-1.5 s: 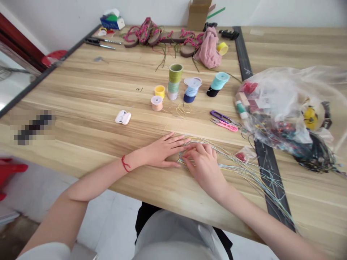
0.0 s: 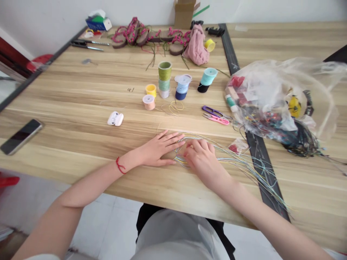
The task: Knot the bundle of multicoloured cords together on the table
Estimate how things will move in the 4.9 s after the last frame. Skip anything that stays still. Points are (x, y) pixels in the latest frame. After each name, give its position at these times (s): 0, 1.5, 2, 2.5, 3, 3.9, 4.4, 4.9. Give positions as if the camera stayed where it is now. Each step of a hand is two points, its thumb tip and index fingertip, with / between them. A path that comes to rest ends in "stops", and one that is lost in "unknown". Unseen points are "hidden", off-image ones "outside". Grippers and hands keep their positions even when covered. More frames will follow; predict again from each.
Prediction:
left hand: (176, 163)/(188, 142) (183, 162)/(189, 139) (184, 168)/(189, 142) (183, 166)/(185, 136) (179, 186)/(182, 167) (175, 184)/(173, 167) stops
right hand: (189, 154)/(187, 155) (188, 155)/(183, 155) (186, 155)/(187, 157) (195, 157)/(191, 157) (187, 166)/(181, 161) (185, 158)/(183, 160) (183, 156)/(181, 159) (181, 157)/(180, 160)

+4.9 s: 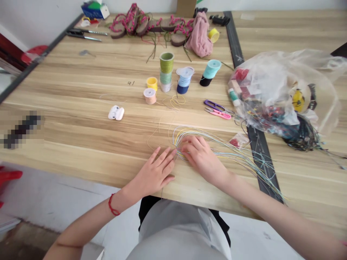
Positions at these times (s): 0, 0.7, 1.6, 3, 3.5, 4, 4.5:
left hand: (175, 176)/(176, 161) (175, 175)/(175, 161) (177, 176)/(176, 159) (166, 159)/(169, 146) (175, 171)/(170, 152) (173, 170)/(171, 151) (164, 174)/(171, 161)
right hand: (182, 151)/(181, 154) (186, 149)/(185, 152) (185, 152)/(180, 151) (181, 150)/(178, 150) (174, 150)/(173, 149) (178, 149)/(174, 148) (197, 151)/(194, 150)

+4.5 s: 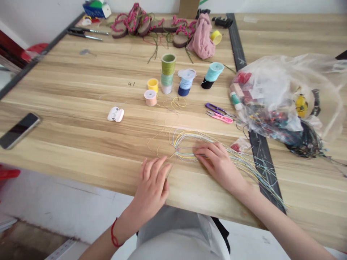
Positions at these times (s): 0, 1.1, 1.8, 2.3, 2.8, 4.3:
left hand: (163, 178)/(171, 166) (177, 173)/(181, 156) (178, 173)/(182, 156) (178, 176)/(184, 160) (179, 176)/(185, 161) unknown
right hand: (198, 155)/(194, 155) (182, 151)/(182, 155) (185, 154)/(184, 156) (186, 156)/(185, 157) (188, 158)/(187, 158) (257, 159)/(259, 159)

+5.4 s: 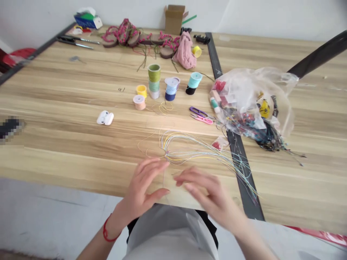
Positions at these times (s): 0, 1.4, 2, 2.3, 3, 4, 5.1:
bundle of multicoloured cords: (209, 151) (209, 151) (206, 152) (206, 152) (207, 152) (215, 155) (210, 156)
left hand: (167, 185)/(168, 163) (154, 171)/(159, 174) (165, 169)/(169, 169) (166, 170)/(169, 169) (171, 184)/(165, 182) (183, 186)/(167, 179) (208, 200)/(204, 179)
right hand: (188, 186)/(177, 185) (175, 171)/(174, 174) (174, 170)/(173, 170) (174, 169)/(173, 167) (176, 159)/(177, 161) (180, 150)/(182, 151) (172, 147)/(173, 147)

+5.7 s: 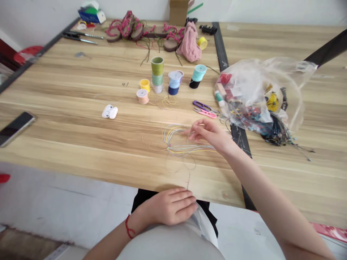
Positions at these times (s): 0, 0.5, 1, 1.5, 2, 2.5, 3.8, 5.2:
bundle of multicoloured cords: (205, 146) (203, 146) (205, 143) (208, 143) (210, 143) (209, 143) (212, 141) (213, 142)
left hand: (191, 210)/(196, 206) (172, 201)/(180, 205) (142, 184)/(147, 188) (135, 177)/(137, 172) (173, 170)/(172, 151) (190, 171)/(175, 142) (171, 174)/(172, 144) (173, 174)/(172, 144)
right hand: (189, 127)/(194, 129) (200, 124)/(203, 129) (207, 142)/(210, 143) (214, 156)/(214, 153) (191, 161)/(190, 162) (187, 162)/(187, 165) (194, 141)/(196, 143) (183, 141)/(182, 144)

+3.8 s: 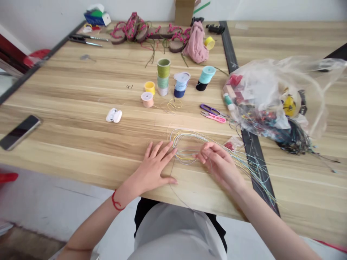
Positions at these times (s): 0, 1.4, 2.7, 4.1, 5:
right hand: (203, 149)/(205, 151) (190, 147)/(189, 150) (191, 140)/(190, 144) (180, 151)/(179, 153) (180, 151)/(179, 153)

